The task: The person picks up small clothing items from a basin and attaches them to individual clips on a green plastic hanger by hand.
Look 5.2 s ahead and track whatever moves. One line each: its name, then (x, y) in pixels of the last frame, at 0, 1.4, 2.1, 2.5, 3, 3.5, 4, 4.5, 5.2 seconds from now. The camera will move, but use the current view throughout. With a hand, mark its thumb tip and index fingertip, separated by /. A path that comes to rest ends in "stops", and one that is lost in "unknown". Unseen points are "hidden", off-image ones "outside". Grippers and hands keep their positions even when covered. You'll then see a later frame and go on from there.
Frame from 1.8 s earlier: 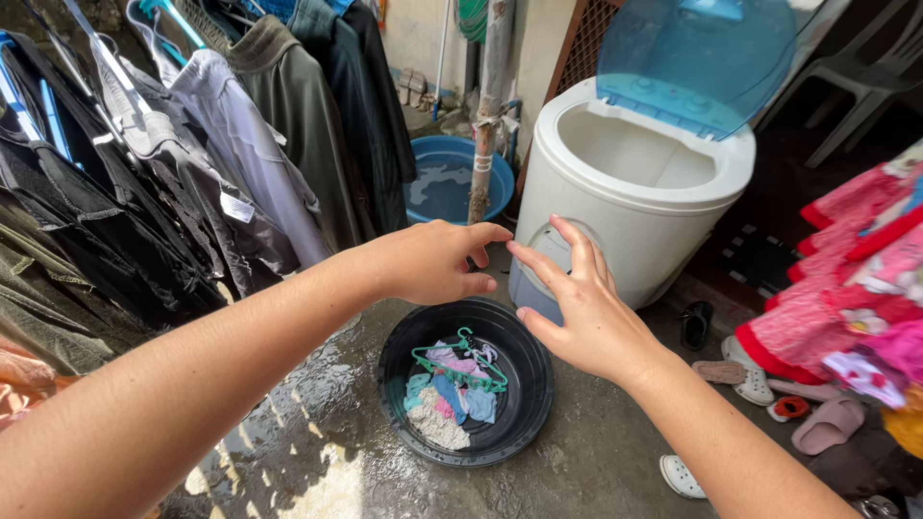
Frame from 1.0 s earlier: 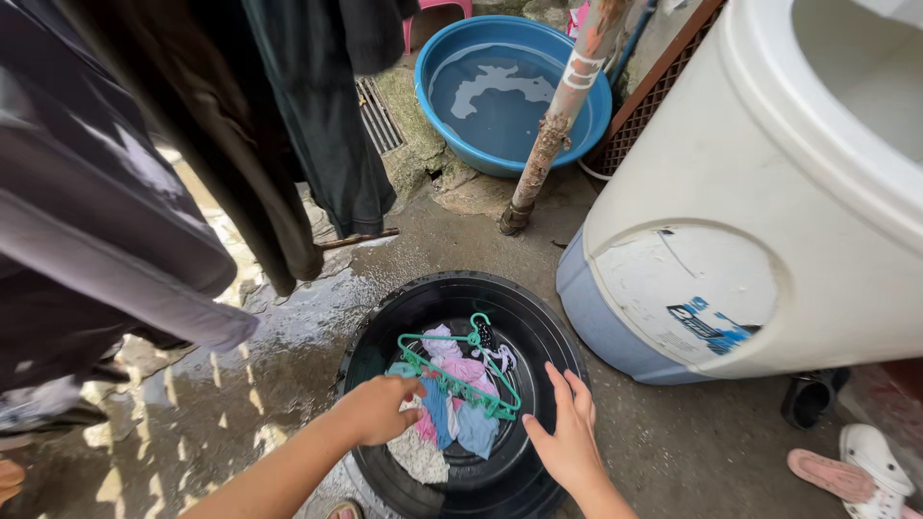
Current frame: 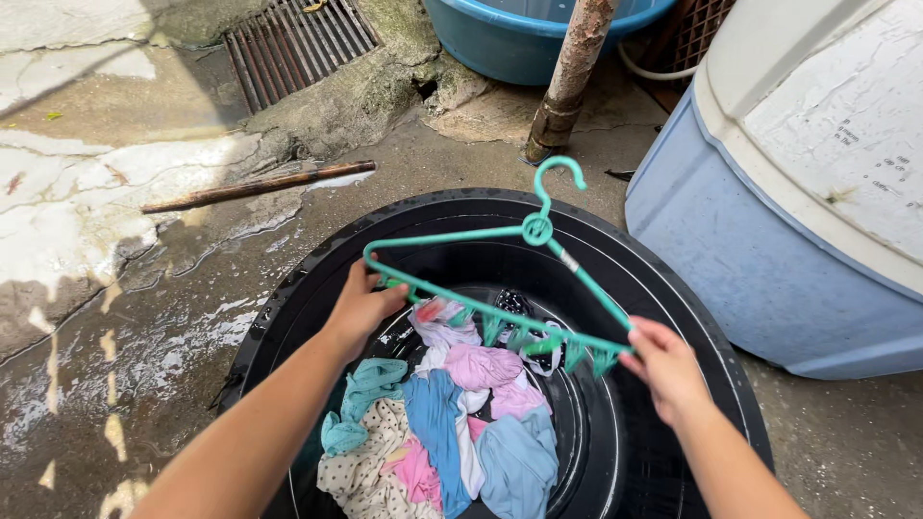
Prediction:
green plastic clip hanger: (505, 296) (518, 301) (518, 301) (518, 301) (518, 301) (495, 307) (505, 274) (509, 283) (501, 285)
light blue garment: (516, 461) (503, 340) (498, 340) (479, 354) (410, 330) (427, 346) (449, 399) (461, 386) (457, 383)
left hand: (399, 286)/(381, 259) (464, 333)/(479, 321) (492, 334)/(493, 321) (467, 364)/(477, 332) (418, 318)/(426, 338) (404, 341)/(412, 356) (480, 383)/(473, 364) (505, 341)/(498, 326) (488, 344)/(488, 330)
right hand: (629, 332)/(627, 322) (562, 346)/(558, 341) (517, 360)/(514, 359) (504, 337)/(498, 351) (529, 399)/(516, 360) (532, 355)/(531, 343) (566, 275)/(555, 268) (579, 291)/(580, 265) (558, 359)/(545, 352)

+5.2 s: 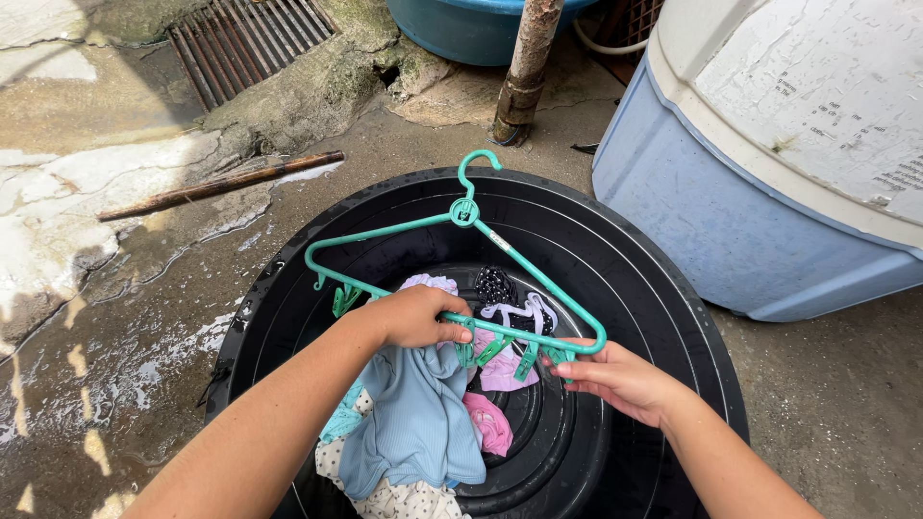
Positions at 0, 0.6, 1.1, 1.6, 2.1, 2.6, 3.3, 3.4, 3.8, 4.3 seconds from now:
green plastic clip hanger: (459, 285) (441, 283) (445, 287) (451, 287) (458, 290) (481, 308) (487, 313) (485, 313) (479, 313) (486, 310)
light blue garment: (412, 418) (412, 416) (410, 419) (413, 419) (413, 422) (419, 444) (507, 449) (505, 449) (505, 446) (508, 437)
left hand: (468, 342)/(469, 322) (472, 329)/(465, 315) (480, 328)/(473, 322) (479, 331)/(475, 318) (484, 331)/(477, 308) (473, 408)/(475, 394) (523, 385)/(523, 374) (524, 383)/(525, 371) (536, 365)/(537, 359) (506, 323)/(492, 321)
right hand: (562, 362)/(545, 349) (579, 329)/(576, 320) (584, 320)/(578, 313) (580, 323)/(575, 315) (585, 323)/(574, 328) (576, 325)/(566, 329) (571, 341)/(568, 343) (568, 342)/(565, 345) (563, 345)/(556, 343) (558, 369)/(548, 350)

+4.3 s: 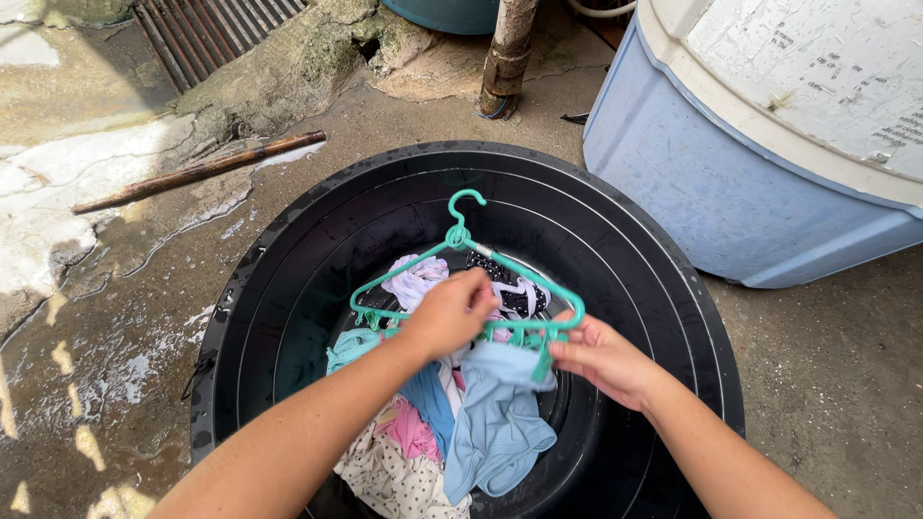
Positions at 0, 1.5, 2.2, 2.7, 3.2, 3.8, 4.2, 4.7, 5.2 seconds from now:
green plastic clip hanger: (469, 288) (456, 320) stops
light blue garment: (498, 418) (489, 442) stops
light pink leggings: hidden (633, 260) (781, 94) (685, 187) (580, 149) (406, 356) (373, 420) (383, 451) (431, 455)
left hand: (496, 302)/(482, 300) (565, 218)/(556, 185) outside (562, 79)/(679, 67) outside (357, 324)/(349, 294) (362, 421)/(359, 408) (438, 370)/(434, 360) (519, 394)/(510, 366)
right hand: (550, 348)/(540, 329) (686, 242)/(691, 211) outside (854, 188)/(777, 178) (753, 157)/(751, 159) (503, 343)/(501, 313) (427, 437)/(431, 425) (430, 470)/(434, 469) (451, 498)/(433, 485)

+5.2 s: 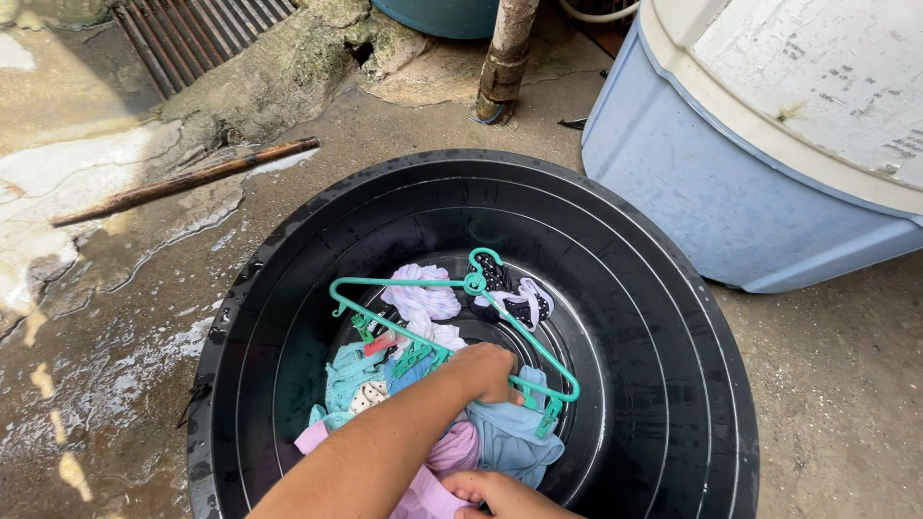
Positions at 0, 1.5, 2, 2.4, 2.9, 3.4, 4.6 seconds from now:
green plastic clip hanger: (459, 332) (439, 350) (445, 350) (440, 348) (445, 359) (468, 370) outside
light blue garment: (515, 435) (515, 435) (515, 435) (515, 435) (515, 435) (515, 435) (581, 209)
light pink leggings: (433, 473) (437, 457) (446, 459) (456, 456) (450, 448) (439, 457) (654, 263)
left hand: (520, 405)/(509, 376) (528, 401)/(510, 392) (542, 388)/(511, 387) (545, 389)/(514, 389) (481, 341)/(469, 333) (425, 321)/(411, 323) outside
right hand: (456, 518)/(436, 505) (519, 433)/(501, 425) (525, 464)/(528, 459) (541, 453)/(524, 438) (543, 432)/(527, 423) (553, 468)/(553, 451) (803, 211)/(768, 189)

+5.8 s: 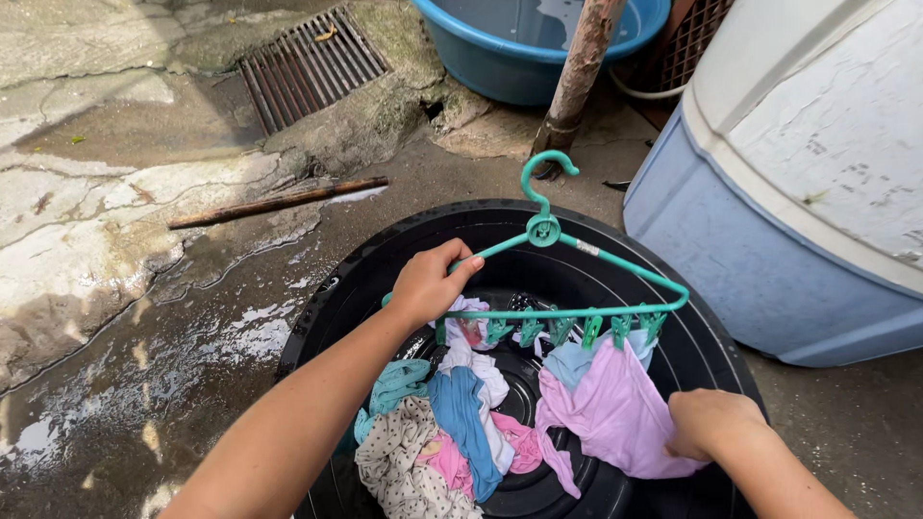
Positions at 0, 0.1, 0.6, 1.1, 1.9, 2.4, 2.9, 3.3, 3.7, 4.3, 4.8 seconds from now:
green plastic clip hanger: (537, 285) (529, 283) (495, 304) (495, 304) (495, 304) (495, 304) (495, 304) (495, 304) (495, 304) (496, 301) (486, 314)
light blue garment: (580, 360) (569, 365) (598, 361) stops
light pink leggings: (617, 411) (594, 406) (611, 400) stops
cream polka-dot garment: (399, 432) (399, 432) (399, 432) (405, 466) (437, 437) (585, 427) (583, 435) (555, 446) (548, 429) (571, 401) (559, 407)
left hand: (478, 262)/(466, 269) (481, 259)/(467, 262) (407, 446)/(407, 407) (423, 447)/(398, 445) (502, 386)/(468, 378) (571, 433)/(585, 386) (609, 395)/(613, 392) (549, 411)/(524, 408) (538, 350)/(537, 339) (555, 354)/(565, 324) (539, 360)/(544, 341)
right hand: (673, 454)/(689, 430) (644, 420)/(651, 391) (530, 493)/(519, 451) outside/(480, 487) (495, 422)/(482, 395) (660, 316)/(613, 330) (646, 409)/(631, 342) (602, 431)/(600, 437) (590, 417)/(584, 420) (570, 412)/(560, 415) (563, 394)/(554, 394)

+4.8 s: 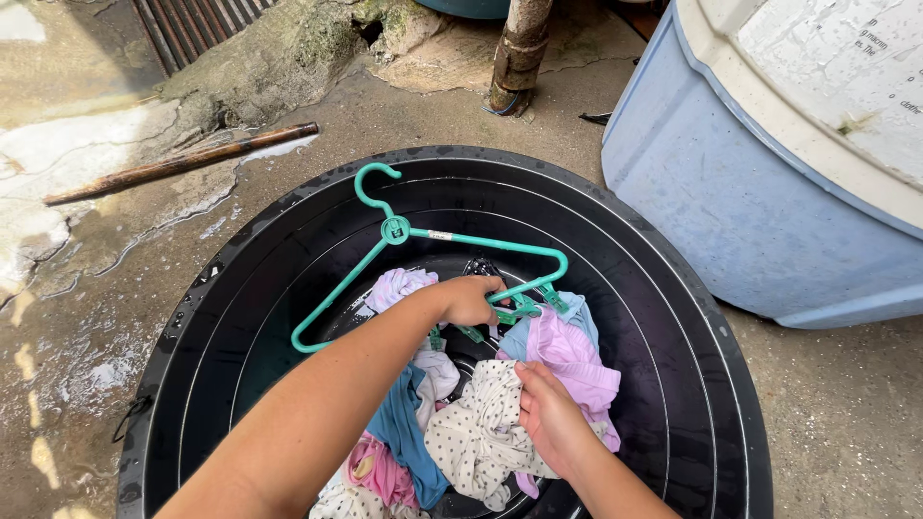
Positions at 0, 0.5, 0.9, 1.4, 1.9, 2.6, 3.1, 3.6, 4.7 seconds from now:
green plastic clip hanger: (421, 281) (446, 295) (455, 300) (442, 306) stops
cream polka-dot garment: (483, 430) (481, 445) (476, 445) (479, 429) (469, 449) stops
cream polka-dot garment: (349, 502) (349, 502) (349, 502) (349, 502) outside (400, 475) (438, 469) (424, 511) (492, 490)
left hand: (496, 324)/(503, 300) (507, 332)/(509, 320) (507, 343)/(506, 315) (444, 387)/(433, 380) outside (386, 368)/(380, 381) (366, 469)/(337, 455) (418, 448)/(414, 434) (505, 344)/(479, 310)
right hand: (519, 368)/(511, 366) (546, 390)/(540, 385) (539, 379)/(525, 365) (531, 402)/(557, 372) outside/(428, 480) (519, 398)/(500, 374) (533, 493)/(534, 422) outside (510, 443)/(494, 438)

